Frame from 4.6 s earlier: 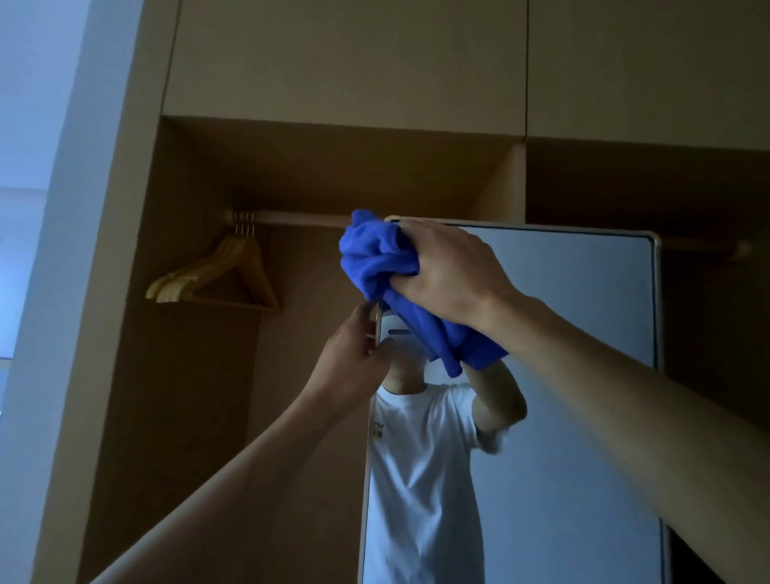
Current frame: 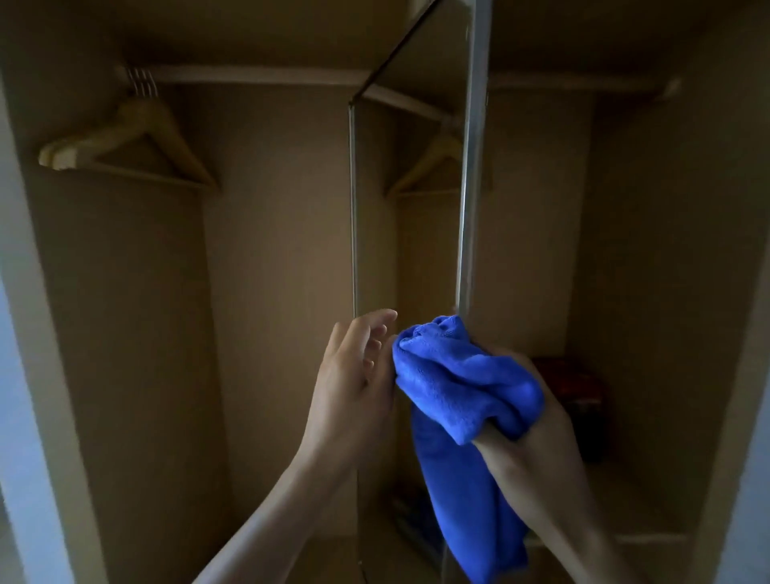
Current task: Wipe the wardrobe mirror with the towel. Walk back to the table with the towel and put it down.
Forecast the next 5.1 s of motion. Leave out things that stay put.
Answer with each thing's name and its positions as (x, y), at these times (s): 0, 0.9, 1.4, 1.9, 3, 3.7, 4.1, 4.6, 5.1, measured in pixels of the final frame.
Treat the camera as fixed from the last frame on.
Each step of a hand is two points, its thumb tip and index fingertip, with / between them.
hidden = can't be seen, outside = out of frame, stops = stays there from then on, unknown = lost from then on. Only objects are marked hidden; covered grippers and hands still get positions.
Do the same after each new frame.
blue towel: (463, 421) (411, 390) (405, 333) (400, 319) (397, 303) (395, 299) (399, 344) (435, 444) (603, 546)
metal-framed wardrobe mirror: (411, 289) (389, 326) (387, 310) (391, 308) (385, 312) (381, 308) (379, 320) (394, 324) (394, 324)
left hand: (387, 344)/(397, 315) (369, 305)/(380, 286) (403, 270)/(362, 223) (394, 260)/(358, 225) (388, 249)/(380, 223) (386, 248)/(380, 224) (390, 287)/(380, 267) (438, 392)/(418, 375) (609, 470)/(570, 443)
right hand: (461, 395)/(459, 362) (436, 354)/(388, 376) (404, 304)/(409, 317) (408, 290)/(410, 286) (394, 272)/(391, 271) (393, 274)/(390, 271) (395, 315)/(396, 319) (433, 394)/(434, 392) (608, 470)/(598, 482)

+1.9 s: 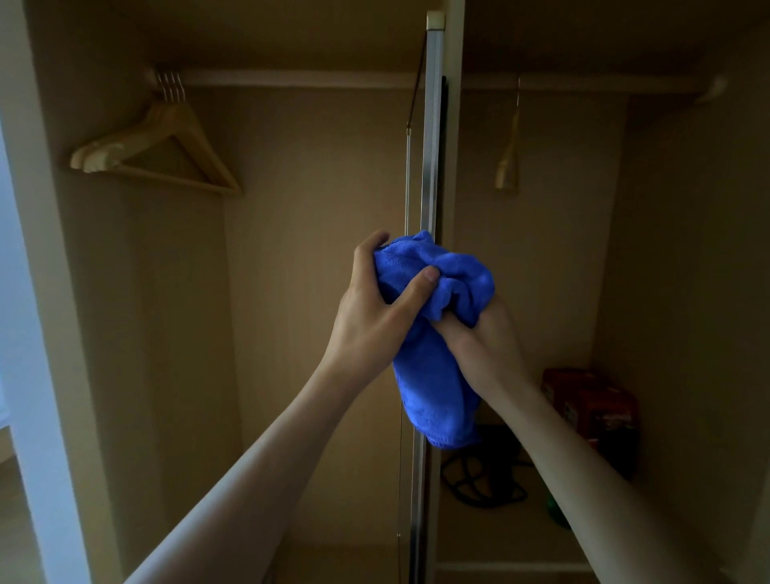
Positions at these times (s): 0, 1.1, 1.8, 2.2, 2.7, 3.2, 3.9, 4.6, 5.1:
blue towel: (433, 331) (427, 312) (423, 308) (426, 355) (467, 464) outside outside hidden hidden
metal-framed wardrobe mirror: (423, 319) (414, 322) (408, 316) (406, 329) (423, 335) (423, 335) hidden hidden hidden
left hand: (430, 269)/(391, 232) (419, 257)/(410, 229) (415, 255)/(409, 230) (419, 296)/(408, 274) (470, 409)/(447, 388) (662, 503)/(613, 468) outside unknown
right hand: (441, 300)/(443, 296) (424, 280)/(421, 279) (421, 282)/(418, 278) (423, 325)/(423, 328) (465, 410)/(465, 408) (659, 502)/(647, 514) outside unknown

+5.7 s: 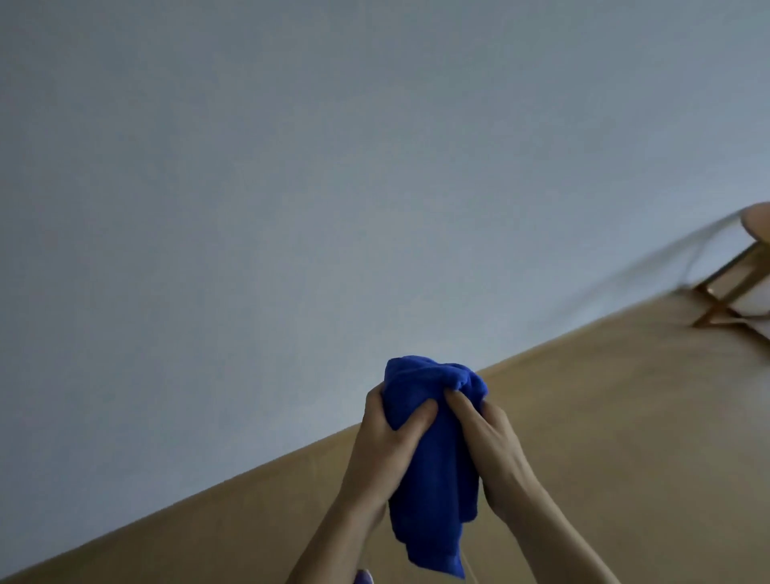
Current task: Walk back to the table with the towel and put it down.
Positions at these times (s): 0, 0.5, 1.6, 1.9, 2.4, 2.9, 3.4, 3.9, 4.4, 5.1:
blue towel: (433, 455) (534, 334) outside outside outside outside outside outside outside outside
left hand: (430, 400)/(409, 382) (549, 296)/(540, 285) outside outside outside outside outside outside outside outside
right hand: (445, 388)/(434, 405) (564, 295)/(550, 306) outside outside outside outside outside outside outside outside

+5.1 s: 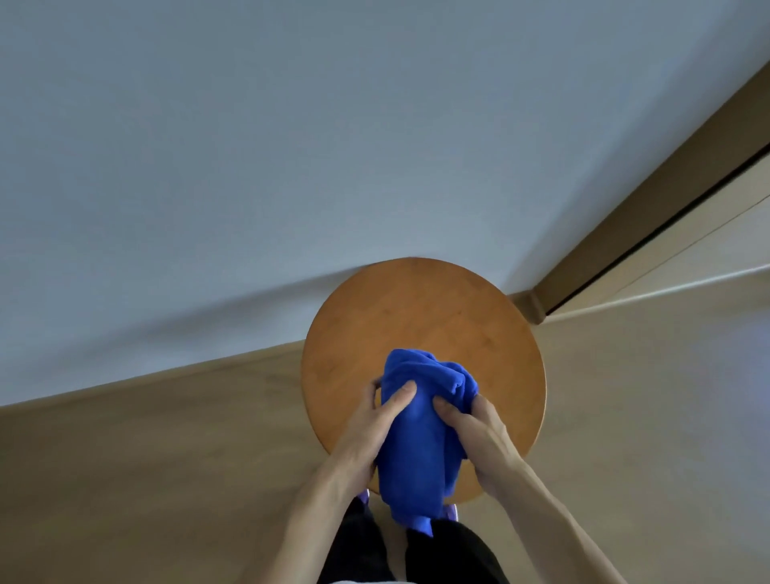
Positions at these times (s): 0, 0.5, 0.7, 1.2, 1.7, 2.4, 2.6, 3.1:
blue towel: (422, 434) (454, 394) (449, 394) (429, 375) (429, 377) (431, 376) (428, 378) (437, 369)
left hand: (415, 382)/(407, 379) (439, 361)/(438, 362) (428, 369)/(412, 370) (397, 363)/(384, 359) (407, 377)/(393, 356) (426, 352)/(411, 331) (430, 345)/(421, 332) (431, 361)/(414, 342)
right hand: (433, 399)/(432, 390) (459, 368)/(454, 362) (459, 364)/(458, 358) (451, 352)/(452, 337) (424, 371)/(424, 342) (460, 345)/(459, 325) (461, 353)/(456, 338) (459, 352)/(455, 336)

